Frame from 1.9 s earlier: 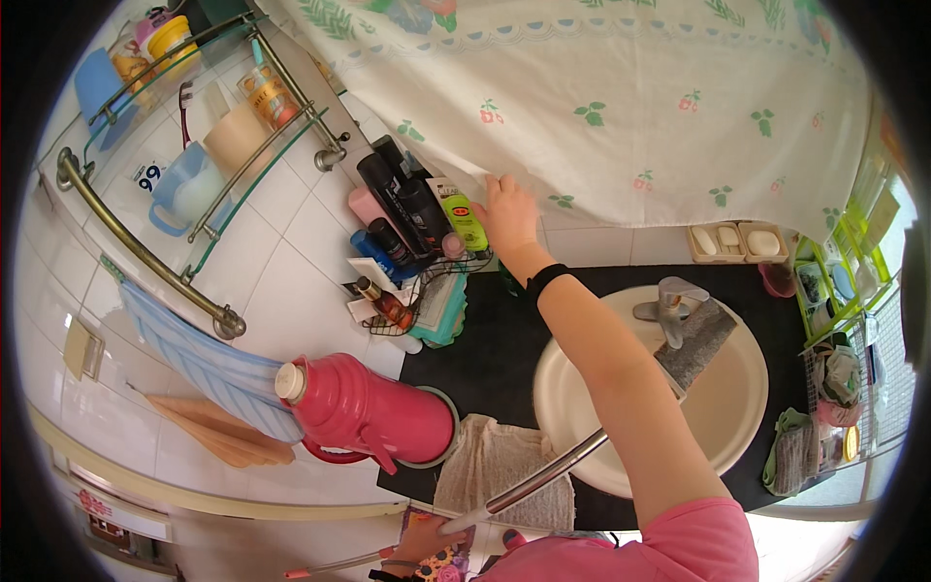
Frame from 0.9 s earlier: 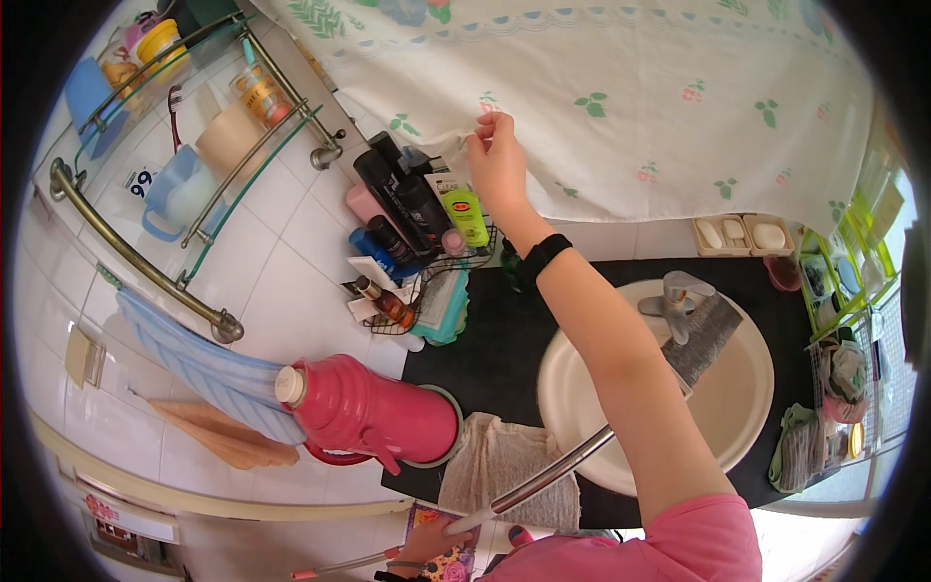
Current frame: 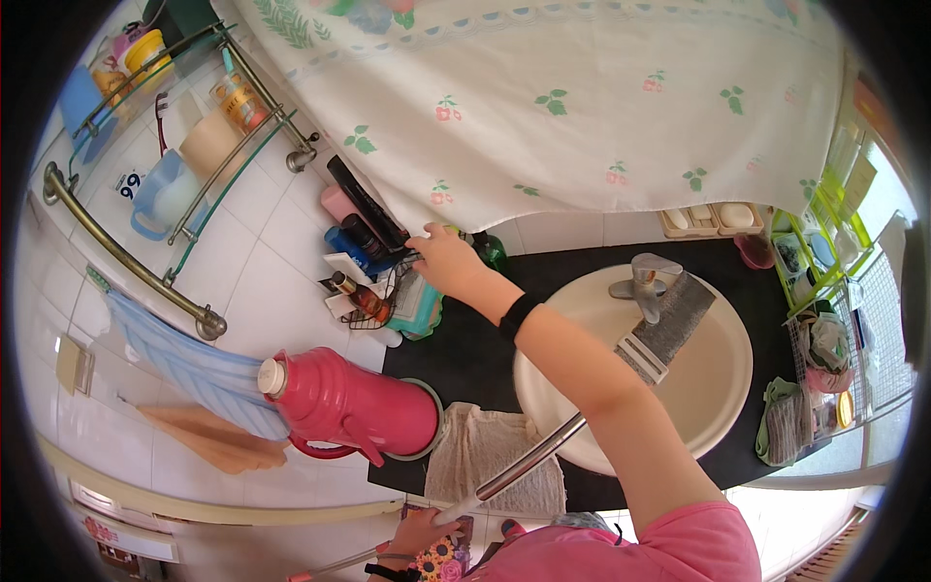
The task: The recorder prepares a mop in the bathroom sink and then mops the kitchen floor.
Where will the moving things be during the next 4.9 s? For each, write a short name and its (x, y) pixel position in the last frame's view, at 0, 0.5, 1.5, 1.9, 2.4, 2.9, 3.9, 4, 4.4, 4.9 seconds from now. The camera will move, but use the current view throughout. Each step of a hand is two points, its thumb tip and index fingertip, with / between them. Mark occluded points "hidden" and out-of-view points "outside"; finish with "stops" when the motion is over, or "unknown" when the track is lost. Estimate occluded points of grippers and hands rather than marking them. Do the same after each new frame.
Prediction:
flat mop with metal handle: (509, 474) (511, 472) (501, 474) (497, 479) (489, 479) (486, 491) (483, 482) (478, 486) (460, 493) (478, 485)
white floral curtain: (556, 97) (557, 117) stops
left hand: (459, 526)/(442, 518) (456, 527)/(438, 522) (433, 533)/(425, 523) (417, 540)/(413, 526) (367, 554)/(361, 554) (364, 564)/(351, 565) (389, 539)/(383, 542) (374, 544)/(368, 545) (335, 554)/(326, 555) (388, 536)/(382, 539)
right hand: (419, 266)/(415, 246) (469, 313)/(471, 293) (668, 318)/(676, 289) (537, 467)/(544, 471) (453, 497)/(455, 495) (482, 478)/(484, 482) (442, 493)/(447, 497) (457, 483)/(461, 487) (489, 460)/(493, 464) (442, 489)/(450, 494)

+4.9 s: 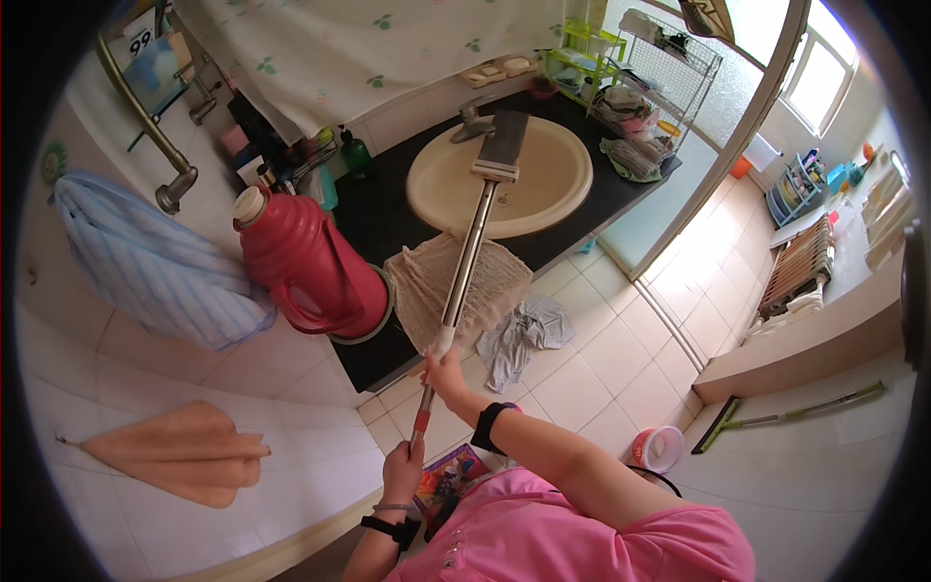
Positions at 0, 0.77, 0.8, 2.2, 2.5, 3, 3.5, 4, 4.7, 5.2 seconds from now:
flat mop with metal handle: (451, 317) (446, 336) (447, 336) (442, 318) (446, 302) (451, 307) (446, 308) (451, 303) (444, 308) (437, 305)
left hand: (419, 443)/(416, 460) (398, 511)/(392, 525) (401, 506)/(395, 520) (402, 485)/(399, 501) (410, 456)/(399, 471) (400, 461)/(390, 474) (397, 462)/(387, 473) (409, 465)/(400, 479) (378, 503)/(370, 508) (395, 446)/(387, 453)
right hand: (426, 351)/(435, 355) (446, 298)/(452, 305) (445, 305)/(452, 311) (432, 310)/(442, 315) (426, 347)/(440, 355) (479, 115)/(490, 101) (471, 206)/(475, 222) (424, 342)/(421, 357) (448, 266)/(444, 281) (406, 351)/(403, 364)

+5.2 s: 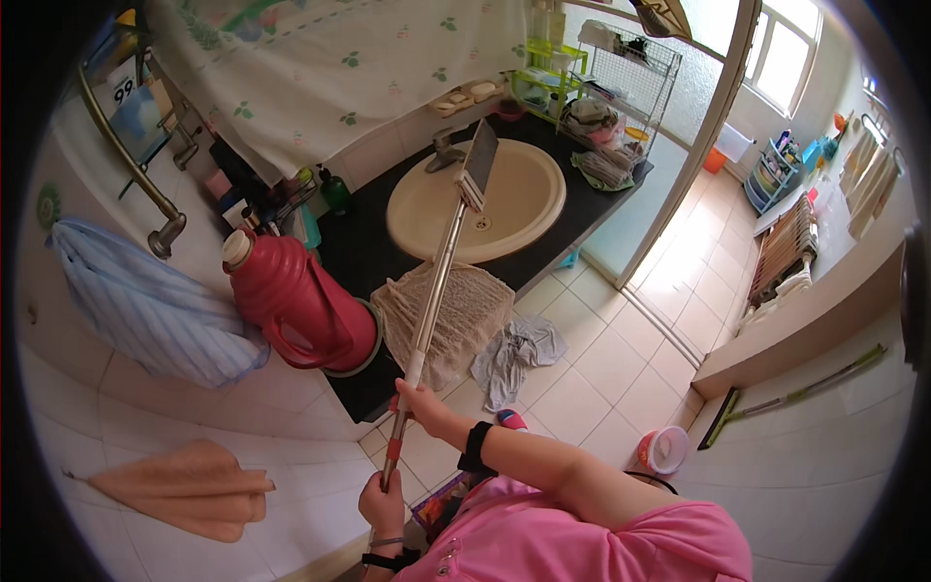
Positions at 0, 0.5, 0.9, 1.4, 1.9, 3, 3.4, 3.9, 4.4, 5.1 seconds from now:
flat mop with metal handle: (425, 332) (430, 336) (434, 336) (427, 340) (433, 337) stops
left hand: (396, 472)/(389, 480) (396, 479)/(386, 483) (406, 482)/(399, 491) (391, 518)/(387, 531) (391, 495)/(392, 507) (381, 512)/(387, 522) (399, 477)/(405, 486) (393, 509)/(403, 523) (385, 516)/(397, 533) (399, 490)/(405, 497)
right hand: (399, 379)/(397, 392) (405, 377)/(403, 390) (412, 371)/(413, 380) (426, 297)/(429, 306) (419, 343)/(424, 351) (439, 286)/(441, 292) (416, 364)/(423, 370) (437, 308)/(439, 317) (441, 300)/(444, 307) (422, 354)/(427, 362)

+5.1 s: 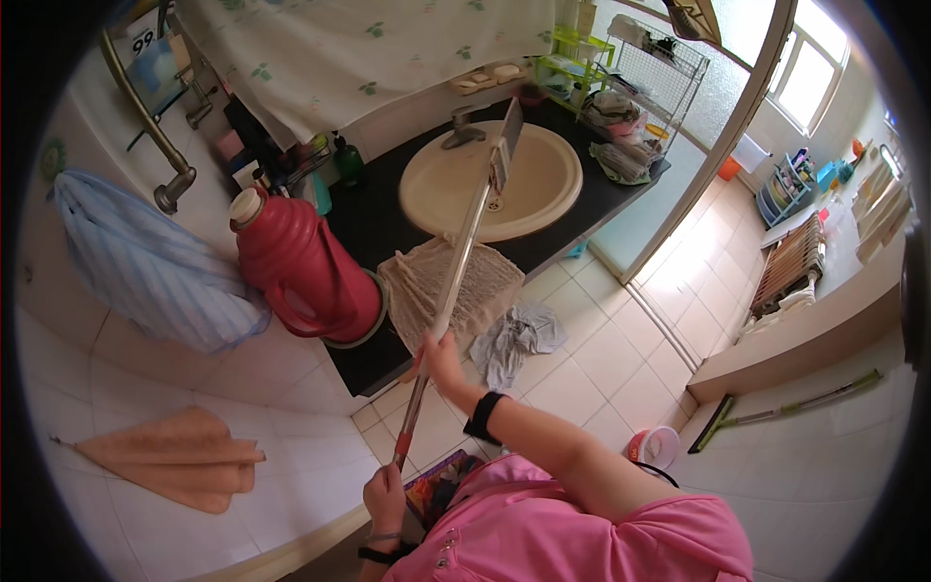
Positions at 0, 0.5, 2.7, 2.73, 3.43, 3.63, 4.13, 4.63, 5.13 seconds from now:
flat mop with metal handle: (444, 313) (449, 313) (440, 387) (438, 392) (461, 436) (456, 423) (438, 390) (420, 384) (427, 389)
left hand: (391, 469)/(396, 477) (375, 511)/(380, 523) (417, 492)/(412, 496) (417, 494)/(412, 496) (453, 512)/(435, 509) (443, 562)/(431, 559) (389, 557)/(380, 562) (378, 555)/(371, 556) (359, 561)/(354, 565)
right hand: (425, 331)/(429, 339) (460, 255)/(457, 263) (438, 375)/(436, 372) (437, 377)/(435, 374) (469, 366)/(464, 366) (465, 373)/(461, 371) (441, 362)/(438, 365) (427, 365)/(424, 366) (421, 385)/(421, 384)

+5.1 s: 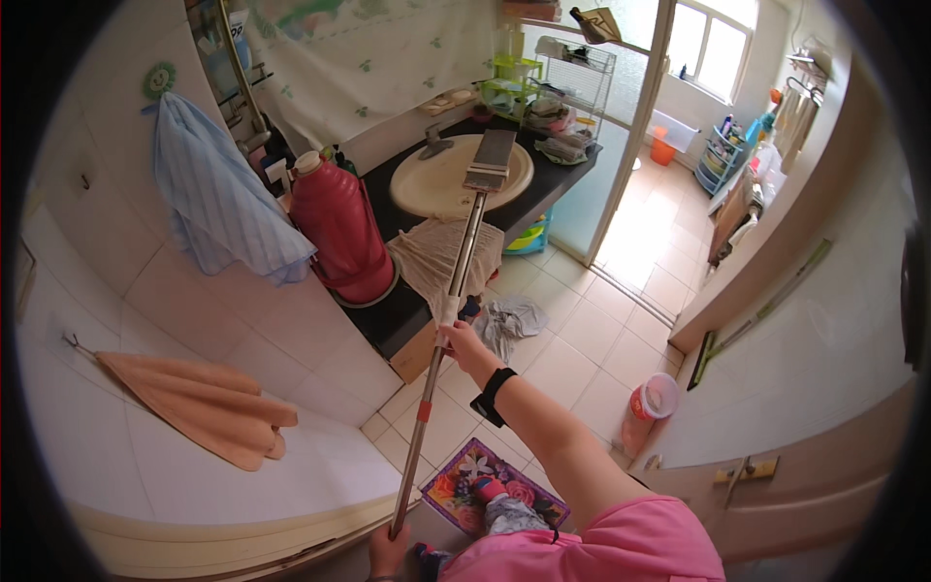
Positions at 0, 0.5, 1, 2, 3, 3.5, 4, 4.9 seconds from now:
flat mop with metal handle: (447, 323) (465, 445) (452, 523) outside outside hidden hidden hidden
left hand: (406, 527)/(400, 537) outside outside outside unknown
right hand: (439, 325)/(439, 327) (443, 449)/(449, 446) (410, 553)/(425, 547) outside outside unknown

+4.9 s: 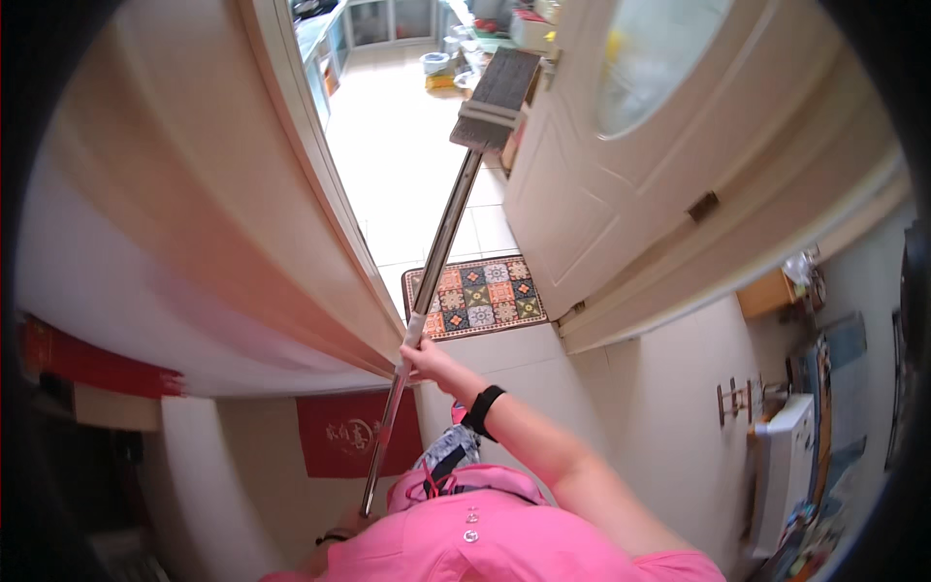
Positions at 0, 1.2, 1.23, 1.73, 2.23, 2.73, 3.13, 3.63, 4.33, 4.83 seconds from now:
flat mop with metal handle: (420, 308) (438, 123) (436, 119) (413, 86) (401, 65) (382, 54) (372, 39) (377, 41) stops
left hand: (379, 517)/(369, 518) (455, 254)/(449, 272) (449, 246)/(443, 264) (399, 164)/(393, 176) (382, 112)/(376, 120) (355, 85)/(350, 92) (351, 65)/(347, 70) (357, 41)/(352, 43) (366, 41)/(370, 45) (320, 75)/(316, 83)
right hand: (400, 346)/(403, 344) (436, 136)/(434, 136) (433, 132)/(431, 132) (407, 97)/(407, 101) (394, 77)/(395, 78) (377, 65)/(379, 67) (372, 46)/(372, 48) (379, 57)/(377, 59) (380, 47)/(381, 48) (378, 43)/(379, 44)

